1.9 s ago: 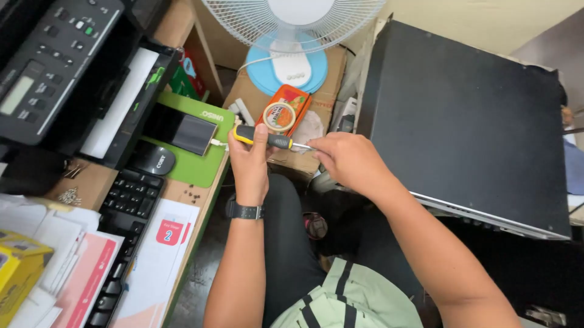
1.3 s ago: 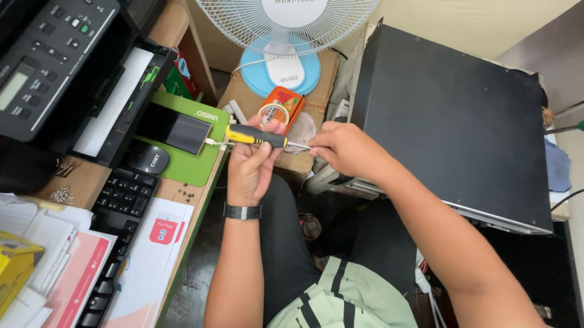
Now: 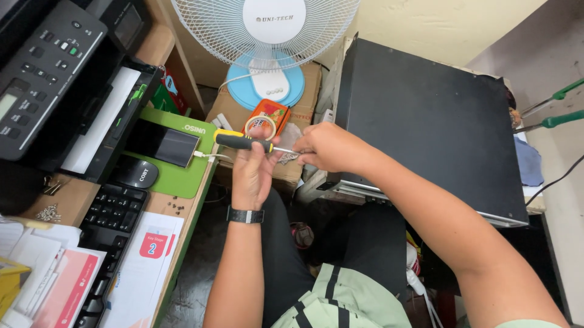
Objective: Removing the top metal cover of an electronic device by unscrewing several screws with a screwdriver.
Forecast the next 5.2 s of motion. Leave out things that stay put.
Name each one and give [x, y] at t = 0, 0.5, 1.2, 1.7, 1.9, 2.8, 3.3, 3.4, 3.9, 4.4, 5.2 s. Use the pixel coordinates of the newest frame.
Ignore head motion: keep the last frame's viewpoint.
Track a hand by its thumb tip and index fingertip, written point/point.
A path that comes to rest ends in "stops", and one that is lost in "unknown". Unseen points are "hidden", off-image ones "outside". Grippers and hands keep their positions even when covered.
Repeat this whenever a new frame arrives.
yellow and black screwdriver: [255, 145] [256, 142] [257, 148] [257, 150] [261, 139] [265, 134] [272, 97] [276, 76] [250, 125] [272, 92] [288, 130]
left hand: [257, 141]/[259, 129] [264, 149]/[259, 124] [274, 156]/[269, 130] [297, 156]/[288, 140] [326, 164]/[326, 158] [340, 163]/[332, 157] [335, 158]/[331, 154] [323, 160]/[320, 158] [211, 233]/[206, 234] [175, 229]/[173, 225] [280, 201]/[266, 177]
right hand: [299, 160]/[299, 154] [301, 155]/[300, 156] [303, 156]/[300, 158] [306, 159]/[300, 156] [309, 155]/[302, 151] [313, 154]/[307, 150] [314, 139]/[308, 131] [307, 137]/[303, 129] [225, 184]/[223, 177] [237, 141]/[238, 136] [299, 199]/[293, 190]

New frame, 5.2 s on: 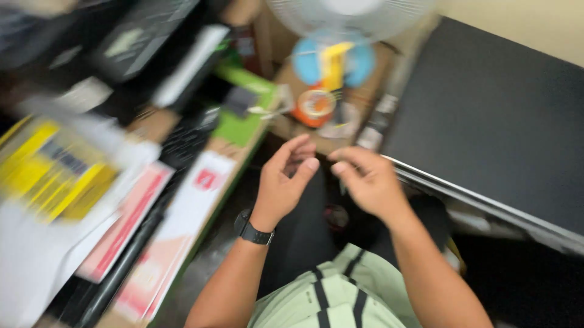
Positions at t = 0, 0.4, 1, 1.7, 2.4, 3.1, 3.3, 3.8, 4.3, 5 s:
yellow and black screwdriver: [338, 96] [377, 139] [354, 147] [373, 180] [384, 204] [404, 116] [368, 60] [365, 37] [352, 25] [363, 28]
black metal-cased electronic device: [497, 132] [497, 132] [493, 136] [494, 150] [491, 147] [495, 151] stops
left hand: [317, 162]/[309, 137] [382, 125]/[395, 139] [366, 150]/[368, 153] [384, 193]/[384, 190] [391, 218]/[383, 215] [406, 129]/[409, 119] [376, 75]/[373, 59] [368, 37]/[364, 25] [356, 27]/[348, 17] [366, 29]/[359, 19]
right hand: [335, 165]/[331, 155] [418, 198]/[415, 188] outside outside outside [480, 152]/[487, 137] [441, 118]/[439, 105] [419, 50]/[412, 44] [423, 17]/[409, 20] [418, 28]/[409, 25]

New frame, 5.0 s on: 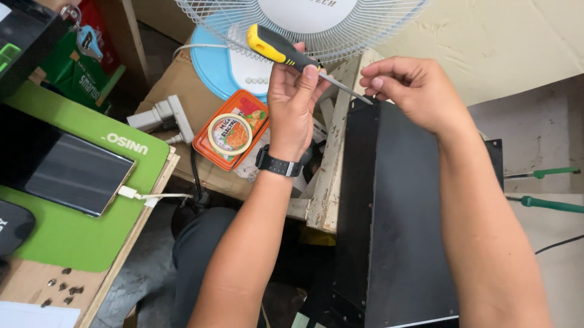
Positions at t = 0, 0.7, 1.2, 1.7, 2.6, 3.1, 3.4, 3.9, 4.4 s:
yellow and black screwdriver: [306, 64] [304, 64] [305, 63] [303, 61] [307, 58] [302, 58] [299, 61] [296, 65] [294, 72]
left hand: [311, 69]/[301, 46] [310, 68]/[298, 45] [310, 67]/[297, 44] [307, 66]/[296, 44] [305, 65]/[306, 40] [308, 68]/[309, 48] [307, 65]/[303, 55] [300, 57]/[283, 50] [292, 65]/[281, 28]
right hand: [375, 82]/[363, 74] [378, 85]/[367, 77] [377, 87]/[367, 79] [378, 88]/[366, 80] [381, 68]/[373, 62] [337, 90]/[345, 96] [337, 87]/[331, 95] [344, 92]/[331, 97] [344, 93]/[341, 106]

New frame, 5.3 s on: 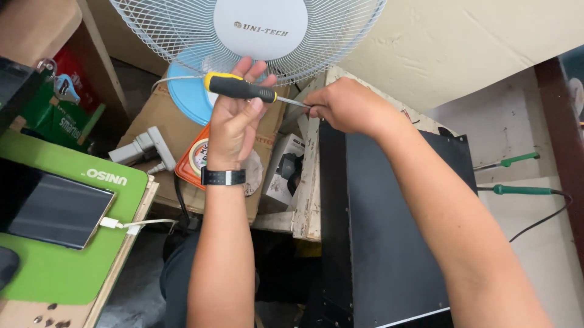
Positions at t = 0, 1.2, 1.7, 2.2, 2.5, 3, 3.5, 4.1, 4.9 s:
yellow and black screwdriver: [261, 93] [259, 96] [267, 87] [260, 94] [269, 60] [61, 225] [76, 249] [176, 206] [265, 117]
left hand: [264, 98]/[248, 60] [274, 94]/[253, 87] [335, 122]/[332, 116] [323, 118]/[328, 123] [321, 123]/[324, 118] [172, 280]/[171, 280] outside/[31, 320] outside [218, 110]/[203, 86]
right hand: [313, 113]/[308, 114] [303, 116]/[305, 111] [313, 106]/[297, 99] [310, 107]/[290, 104] [306, 102]/[291, 92] [109, 280]/[82, 279] [115, 314]/[85, 308] [214, 243]/[204, 236] [307, 137]/[297, 128]

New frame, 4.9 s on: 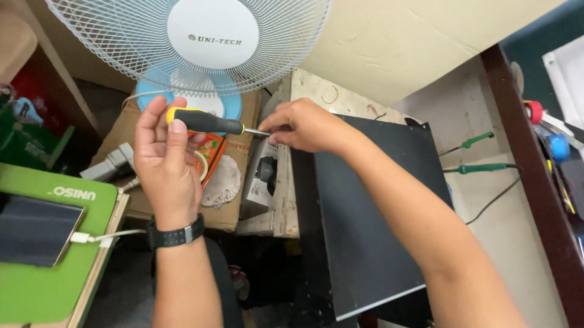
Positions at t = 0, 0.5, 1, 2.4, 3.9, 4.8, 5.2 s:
yellow and black screwdriver: [226, 126] [212, 111] [220, 113] [218, 114] [221, 114] stops
left hand: [176, 123]/[159, 101] [171, 113]/[147, 89] [183, 117]/[158, 94] [181, 117]/[155, 95] [186, 116]/[161, 95] [186, 115]/[155, 90] [190, 118]/[162, 95]
right hand: [271, 141]/[261, 133] [258, 129]/[249, 119] [263, 129]/[255, 120] [264, 127]/[259, 123] [283, 128]/[274, 127] [282, 128]/[275, 126] [264, 131]/[264, 125]

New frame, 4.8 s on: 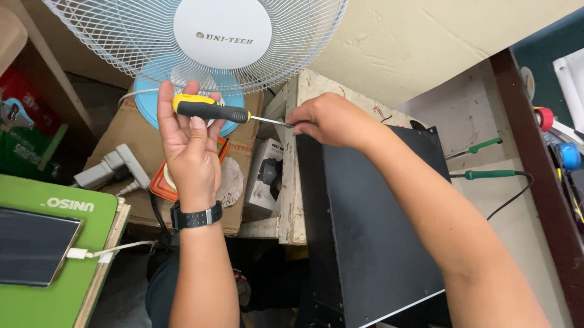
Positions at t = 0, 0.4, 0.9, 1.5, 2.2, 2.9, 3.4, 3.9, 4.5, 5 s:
yellow and black screwdriver: [233, 113] [235, 115] [234, 127] [237, 128] [237, 122] [236, 124] [236, 113] [229, 129] [237, 83] [245, 178]
left hand: [197, 116]/[165, 88] [201, 118]/[173, 94] [204, 130]/[164, 86] [199, 121]/[184, 125] [194, 131]/[165, 94] [206, 122]/[176, 103] [310, 142]/[306, 135] [301, 137]/[303, 136] [300, 138]/[299, 134] [188, 289]/[189, 282]
right hand: [296, 130]/[288, 128] [277, 134]/[277, 127] [272, 136]/[275, 131] [271, 139]/[271, 132] [274, 133]/[271, 126] [272, 140]/[275, 130] [272, 127]/[266, 125] [267, 136]/[263, 130] [280, 110]/[265, 99] [277, 216]/[264, 213]

